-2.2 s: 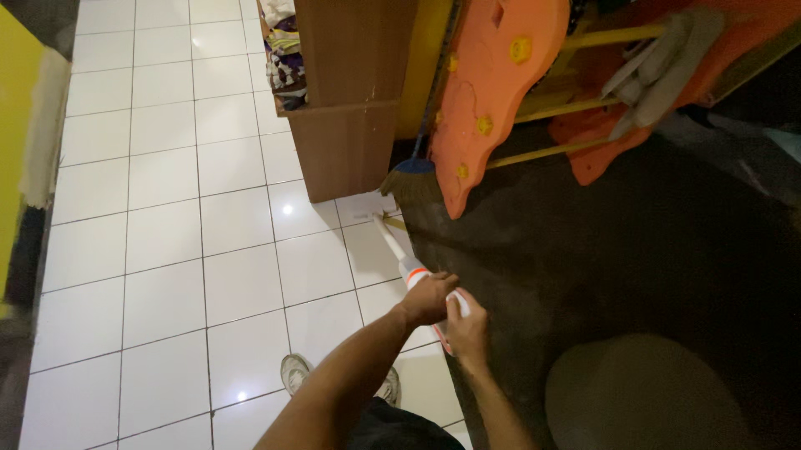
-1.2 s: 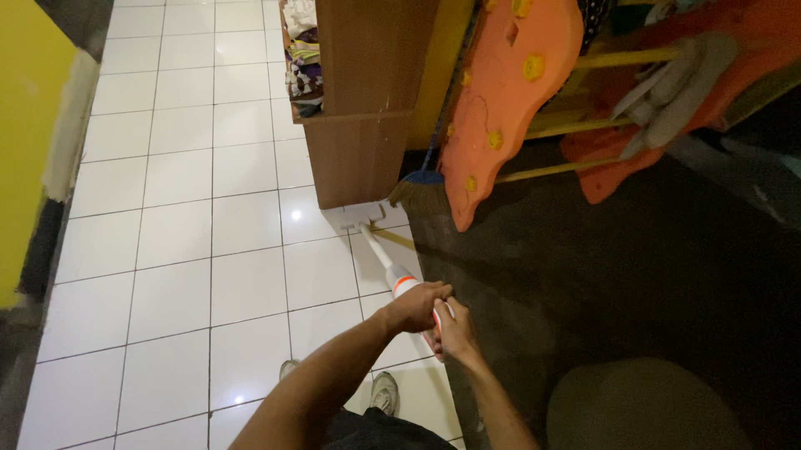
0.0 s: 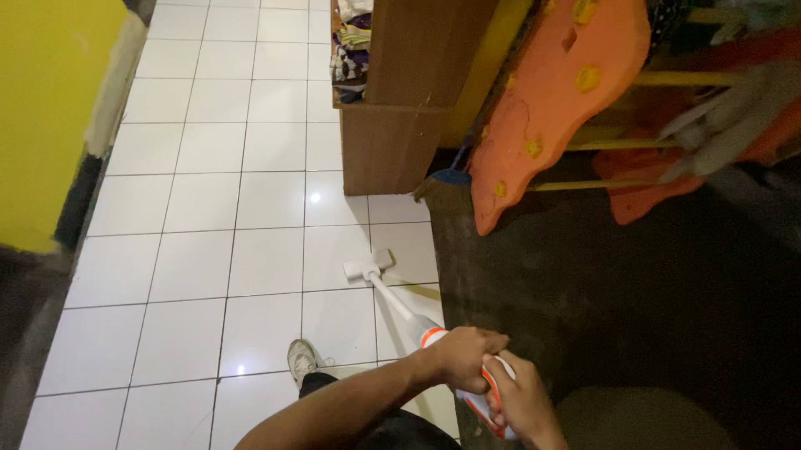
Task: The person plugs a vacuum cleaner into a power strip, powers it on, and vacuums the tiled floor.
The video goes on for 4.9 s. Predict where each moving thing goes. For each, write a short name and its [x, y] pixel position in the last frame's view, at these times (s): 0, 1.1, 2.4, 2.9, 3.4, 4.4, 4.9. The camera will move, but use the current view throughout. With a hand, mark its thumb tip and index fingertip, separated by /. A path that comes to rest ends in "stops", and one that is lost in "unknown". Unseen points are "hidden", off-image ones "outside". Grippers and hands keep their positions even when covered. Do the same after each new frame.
white and orange stick vacuum cleaner: [423, 329] [384, 316] [360, 302] [397, 331] [402, 318] [455, 338] [458, 321]
left hand: [486, 380]/[490, 355] [462, 350]/[457, 329] [424, 341]/[424, 319] [471, 374]/[478, 352] [473, 362]/[477, 338] [537, 409]/[548, 379] [509, 382]/[547, 359]
right hand: [487, 360]/[482, 378] [450, 333]/[447, 343] [417, 324]/[417, 336] [468, 356]/[464, 370] [468, 339]/[462, 350] [541, 366]/[527, 383] [528, 361]/[519, 378]

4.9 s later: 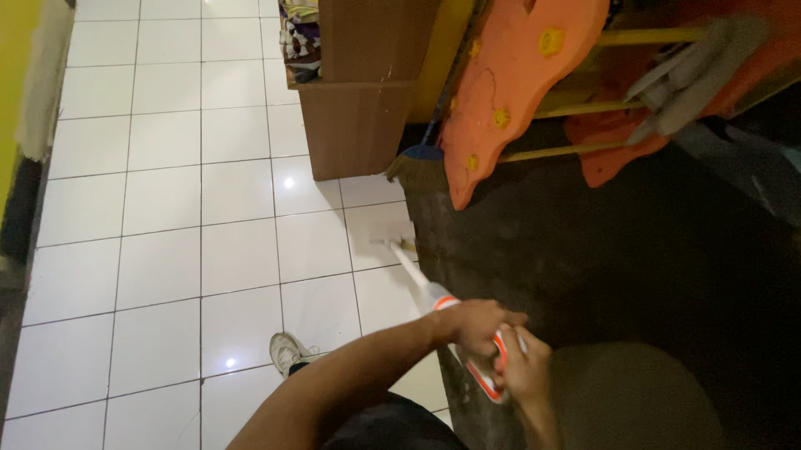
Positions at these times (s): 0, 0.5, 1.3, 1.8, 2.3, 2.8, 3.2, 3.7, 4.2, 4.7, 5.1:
white and orange stick vacuum cleaner: [437, 295] [432, 294] [412, 285] [398, 298] [384, 300] [360, 292] [357, 287] [386, 296] [367, 290] [342, 292] [355, 291]
left hand: [489, 349]/[524, 323] [494, 343]/[521, 304] [483, 331]/[490, 291] [476, 334]/[479, 301] [468, 319]/[467, 293] [442, 311]/[441, 282] [435, 308]/[433, 286] [473, 315]/[467, 288] [450, 303]/[447, 284] [427, 311]/[417, 285] [440, 306]/[438, 281]
right hand: [506, 327]/[498, 344] [503, 313]/[493, 329] [482, 298]/[477, 318] [475, 312]/[472, 328] [458, 294]/[457, 312] [436, 293]/[436, 310] [428, 290]/[426, 304] [464, 290]/[459, 308] [440, 285]/[442, 304] [411, 288]/[409, 304] [429, 287]/[426, 302]

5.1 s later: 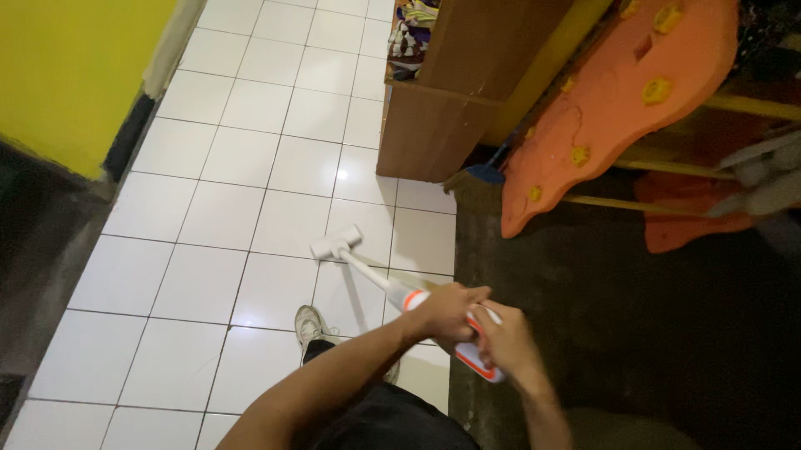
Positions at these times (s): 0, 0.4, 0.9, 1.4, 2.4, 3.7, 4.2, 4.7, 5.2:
white and orange stick vacuum cleaner: [400, 294] [421, 297] [444, 319] [461, 303] [453, 285] [449, 287] [450, 264] [457, 309] [447, 277]
left hand: [479, 331]/[483, 306] [497, 345]/[502, 318] [528, 375]/[532, 347] [521, 376]/[534, 345] [493, 349]/[514, 324] [483, 340]/[520, 313] [479, 317]/[503, 297] [509, 369]/[524, 351] [481, 334]/[502, 312]
right hand: [475, 309]/[469, 323] [499, 318]/[488, 327] [531, 343]/[520, 356] [533, 345]/[527, 340] [505, 328]/[496, 327] [504, 317]/[490, 329] [493, 294]/[483, 301] [517, 341]/[506, 362] [490, 313]/[481, 322]

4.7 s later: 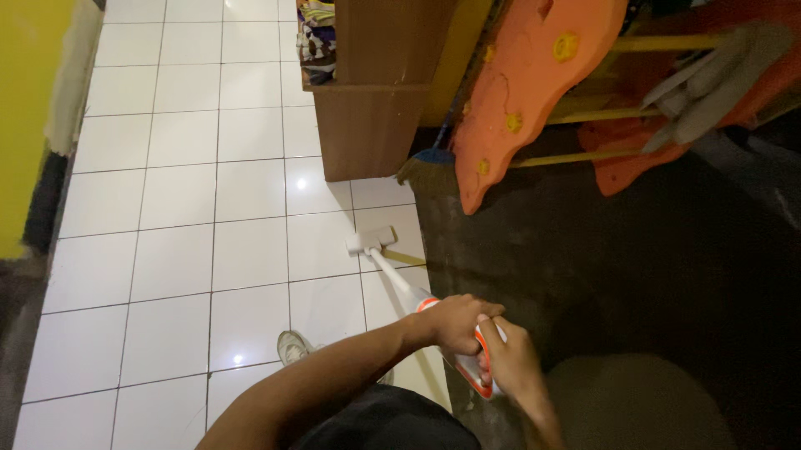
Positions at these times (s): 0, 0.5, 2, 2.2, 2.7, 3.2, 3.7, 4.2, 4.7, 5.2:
white and orange stick vacuum cleaner: [419, 300] [406, 271] [394, 296] [369, 275] [387, 306] [343, 266] [388, 301] [373, 274] [396, 283] [401, 289]
left hand: [480, 345]/[491, 324] [452, 317]/[467, 290] [468, 326]/[472, 303] [438, 312]/[445, 286] [464, 335]/[466, 312] [402, 298]/[402, 278] [469, 329]/[465, 309] [433, 314]/[437, 276] [453, 318]/[472, 289] [459, 351]/[471, 296]
right hand: [480, 317]/[476, 339] [453, 295]/[448, 306] [469, 303]/[469, 322] [433, 289]/[430, 302] [456, 311]/[459, 336] [389, 281]/[386, 289] [455, 305]/[452, 327] [423, 287]/[420, 299] [453, 294]/[448, 313] [461, 303]/[454, 322]

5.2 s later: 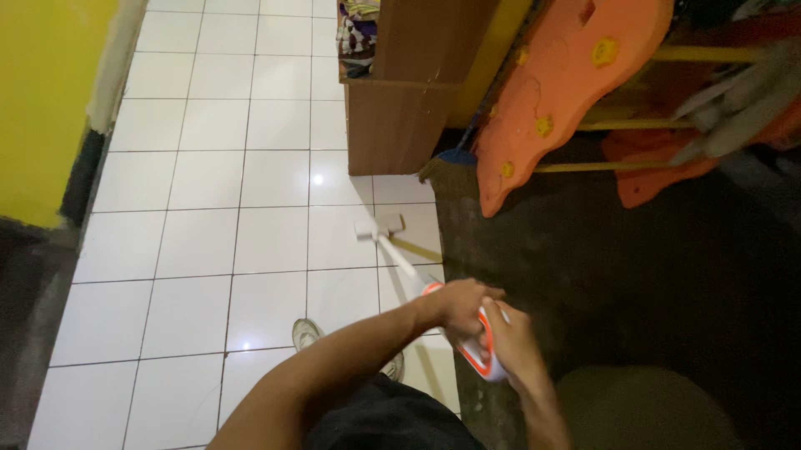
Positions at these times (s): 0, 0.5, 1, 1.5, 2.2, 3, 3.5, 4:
white and orange stick vacuum cleaner: [424, 284] [413, 283] [387, 320] [379, 311] [375, 348] [368, 382] [380, 352] [343, 433]
left hand: [478, 350]/[493, 296] [467, 348]/[474, 323] [426, 400]/[459, 387] [397, 396]/[431, 390] [391, 441]/[416, 443] outside [372, 441]/outside outside
right hand: [485, 302]/[477, 320] [470, 320]/[462, 335] [441, 385]/[431, 390] [408, 382]/[400, 385] [407, 428]/[395, 430] outside [390, 447]/[372, 444] outside

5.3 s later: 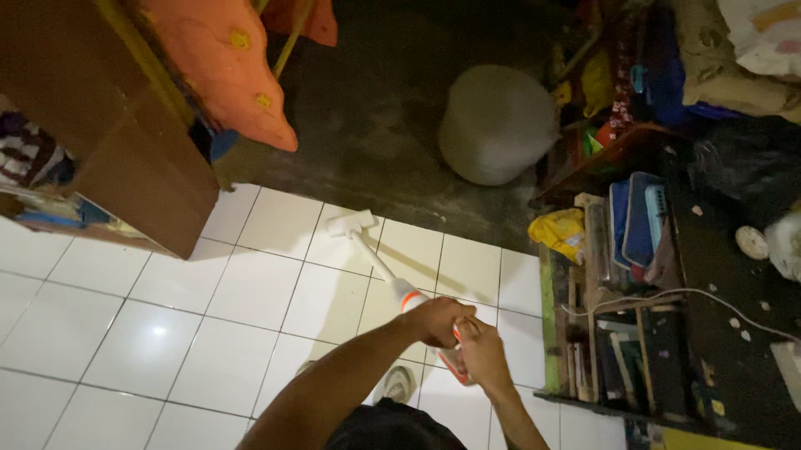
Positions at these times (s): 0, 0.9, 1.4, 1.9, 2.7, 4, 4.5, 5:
white and orange stick vacuum cleaner: [404, 291] [349, 333] [332, 315] [331, 371] [325, 394] [342, 261] [311, 293] [357, 269]
left hand: [452, 338]/[462, 324] [396, 407]/[416, 393] [366, 394]/[383, 373] outside outside [341, 326]/[350, 319] [309, 379]/[316, 371] [377, 317]/[373, 322]
right hand: [463, 326]/[459, 327] [411, 390]/[407, 401] [351, 379]/[365, 370] outside/[370, 439] outside [335, 306]/[350, 311] [318, 364]/[314, 366] [349, 304]/[363, 313]

